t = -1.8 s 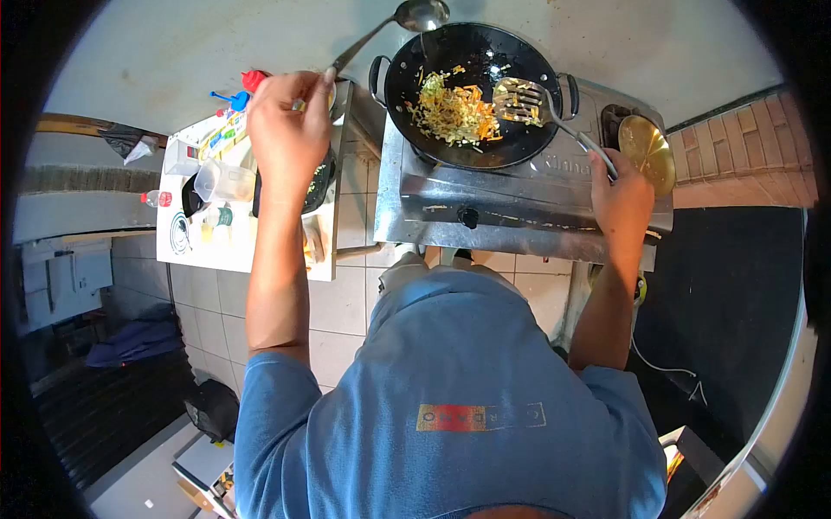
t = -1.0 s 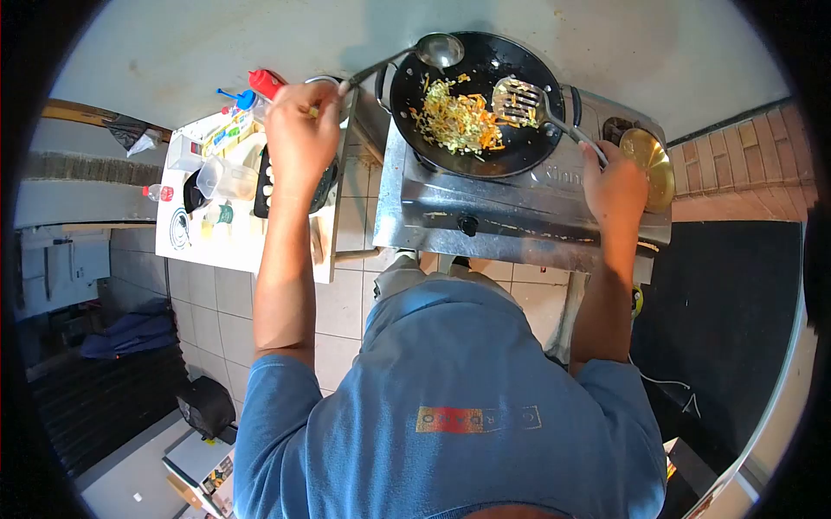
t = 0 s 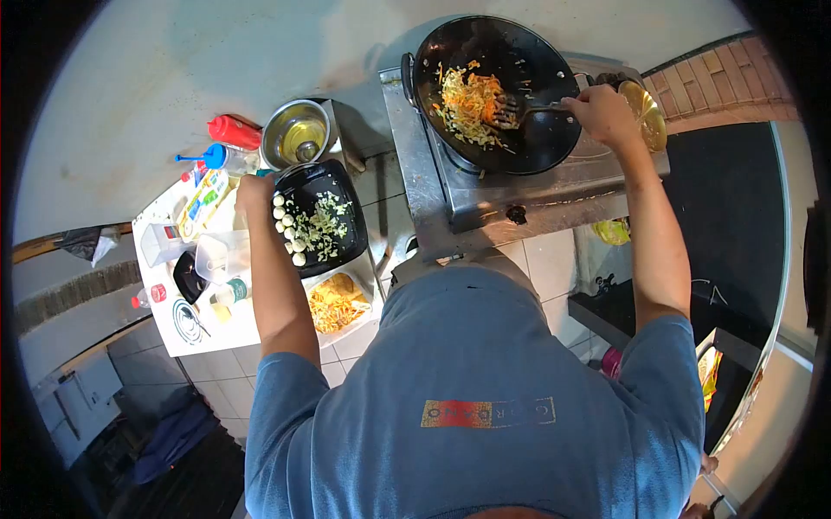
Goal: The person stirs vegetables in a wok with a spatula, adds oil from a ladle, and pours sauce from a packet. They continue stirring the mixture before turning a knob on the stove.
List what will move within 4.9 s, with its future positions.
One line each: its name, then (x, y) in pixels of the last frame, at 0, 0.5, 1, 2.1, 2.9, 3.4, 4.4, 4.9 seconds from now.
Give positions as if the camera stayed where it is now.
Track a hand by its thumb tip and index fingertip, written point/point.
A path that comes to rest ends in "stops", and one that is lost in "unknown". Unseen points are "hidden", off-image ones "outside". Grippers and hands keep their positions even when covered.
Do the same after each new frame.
slotted metal spatula: (525, 112) (520, 57) (533, 79) (508, 90) (531, 86) (510, 72) (553, 81) (517, 114)
left hand: (271, 170)/(257, 180) (411, 59)/(395, 69) (407, 62)/(392, 69) (408, 70)/(394, 78) stops
right hand: (566, 98)/(580, 106) (562, 58)/(572, 60) (583, 88)/(589, 86) (539, 112)/(549, 110) (584, 88)/(585, 83) (559, 58)/(559, 55) (604, 96)/(607, 97) (583, 136)/(585, 135)

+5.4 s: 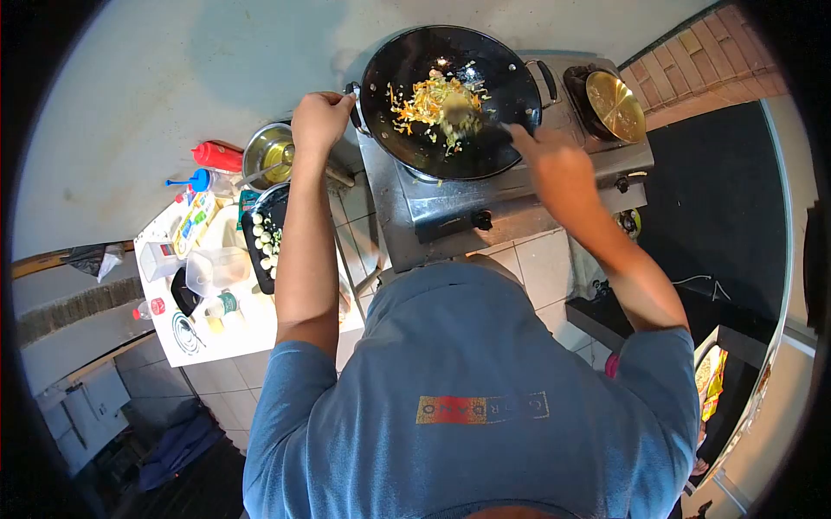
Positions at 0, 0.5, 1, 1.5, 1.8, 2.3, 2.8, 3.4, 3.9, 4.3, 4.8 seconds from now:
slotted metal spatula: (478, 121) (480, 92) (489, 78) (490, 115) (517, 112) stops
teal sauce packet: (248, 202) (248, 202) (248, 202) (248, 202) (248, 202) (253, 205) (223, 208) (385, 140) (490, 84) (473, 84) (462, 111)
left hand: (353, 92)/(345, 99) (353, 93)/(344, 101) (350, 94)/(339, 101) (275, 166)/(271, 171) (222, 212)/(218, 211) (254, 203)/(238, 210) (224, 202)/(215, 207) (374, 126)/(358, 111) (487, 63)/(447, 18) (490, 119)/(486, 124) (472, 131)/(471, 139)
right hand: (524, 146)/(518, 131) (522, 73)/(530, 74) (532, 85)/(542, 84) (533, 153)/(549, 133) (515, 135)/(534, 115) (510, 160)/(526, 146) (495, 167)/(509, 156) (442, 151)/(435, 129) (524, 104)/(516, 104) (502, 114)/(501, 117) (479, 125)/(474, 134)

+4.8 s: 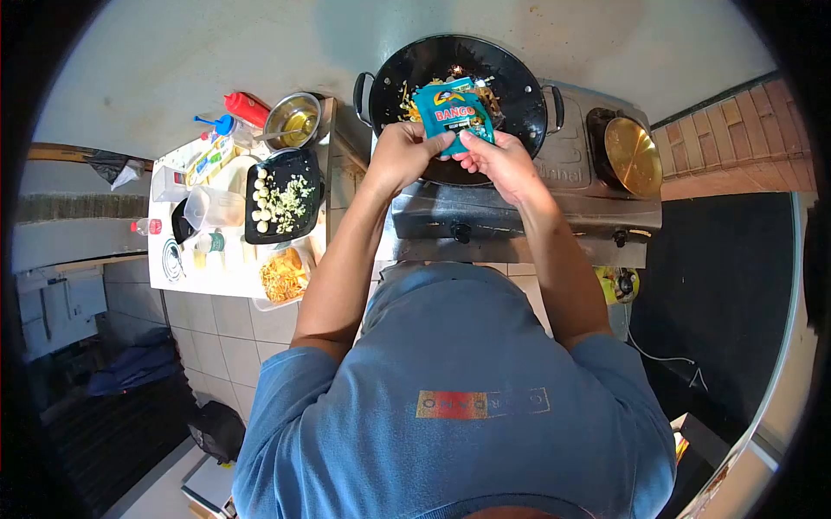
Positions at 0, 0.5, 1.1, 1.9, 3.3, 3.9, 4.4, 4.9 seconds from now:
teal sauce packet: (453, 115) (451, 125) (457, 114) (456, 95) (429, 54) (444, 51) (442, 50) (449, 68)
left hand: (454, 136)/(453, 144) (452, 133)/(452, 139) (455, 103)/(454, 109) (456, 95)/(445, 97) (427, 47)/(420, 59) (448, 73)/(439, 83) (443, 62)/(431, 73) (460, 78)/(447, 85)
right hand: (463, 131)/(459, 141) (462, 137)/(457, 146) (467, 121)/(457, 129) (462, 106)/(451, 106) (433, 59)/(422, 70) (464, 31)/(449, 51) (450, 66)/(454, 74) (462, 76)/(455, 78)

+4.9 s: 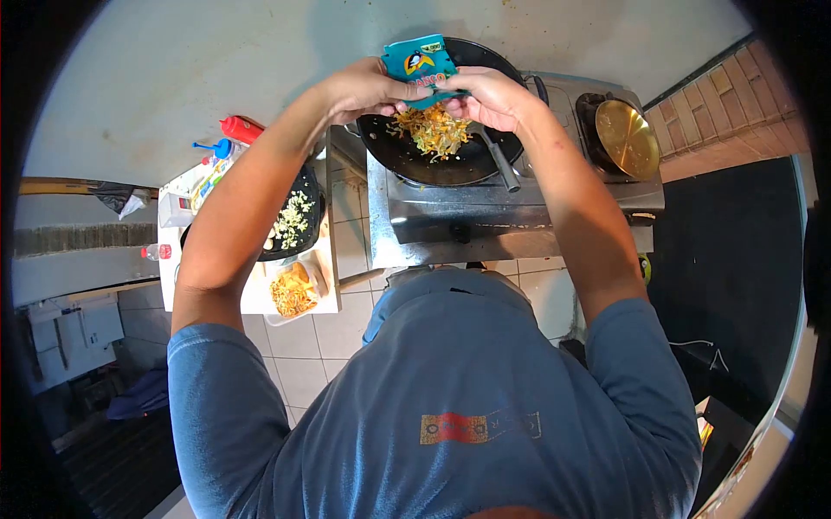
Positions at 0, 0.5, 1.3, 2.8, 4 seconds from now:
slotted metal spatula: (483, 135) (483, 135) (483, 135) (483, 135) (509, 77)
teal sauce packet: (421, 71) (427, 82) (424, 64) (232, 145) (242, 194)
left hand: (433, 79)/(423, 88) (429, 79)/(412, 86) (421, 66)/(424, 75) (223, 140)/(227, 155) (346, 91)/(342, 93)
right hand: (437, 77)/(431, 80) (439, 94)/(441, 94) (433, 70)/(439, 80) (446, 90)/(455, 95) (513, 63)/(534, 62)

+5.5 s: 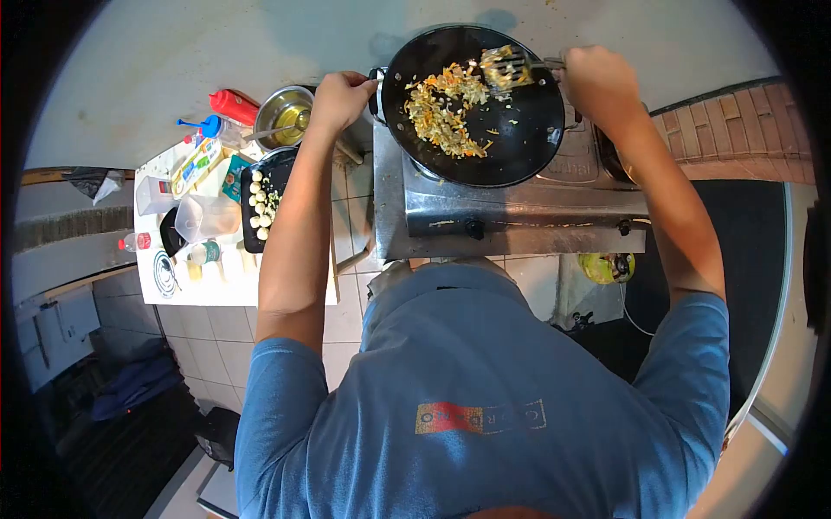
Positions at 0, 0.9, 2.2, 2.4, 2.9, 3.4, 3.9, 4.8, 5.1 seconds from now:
slotted metal spatula: (532, 66) (485, 116) (486, 91) (518, 90) (500, 108) (489, 102) (475, 104) (497, 153) (523, 101)
right hand: (565, 70)/(573, 66) (530, 107)/(537, 97) (534, 96)/(542, 94) (544, 103)/(552, 102) (544, 99)/(550, 96) (529, 101)/(539, 99) (525, 135)/(528, 135) (556, 182)/(554, 172) (562, 127)/(563, 117)

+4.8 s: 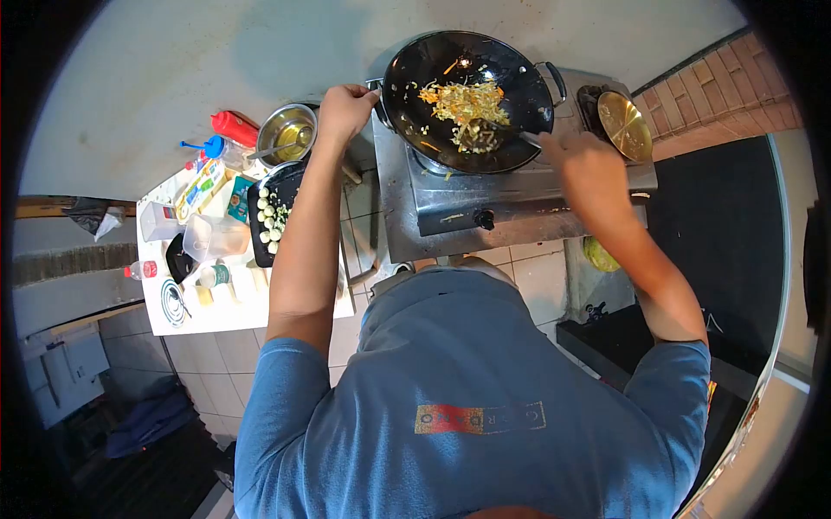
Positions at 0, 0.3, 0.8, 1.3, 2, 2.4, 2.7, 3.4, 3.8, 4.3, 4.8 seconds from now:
slotted metal spatula: (500, 131) (516, 84) (507, 86) (492, 65) (472, 87) (484, 86) (483, 105) (512, 111) (521, 117) (597, 29) (521, 93)
left hand: (378, 90)/(370, 95) (379, 91)/(370, 97) (375, 88)/(368, 94) (373, 89)/(364, 92) (370, 91)/(361, 93) (376, 87)/(365, 91) (375, 90)/(365, 94) (375, 93)/(367, 97) (380, 91)/(365, 94) (487, 57)/(513, 102) (518, 52)/(536, 113)
right hand: (558, 148)/(554, 140) (554, 102)/(553, 94) (540, 84)/(543, 85) (518, 49)/(515, 46) (511, 63)/(502, 54) (522, 63)/(513, 54) (526, 95)/(526, 88) (548, 140)/(551, 128) (549, 152)/(564, 147) (612, 106)/(610, 124) (557, 142)/(566, 159)

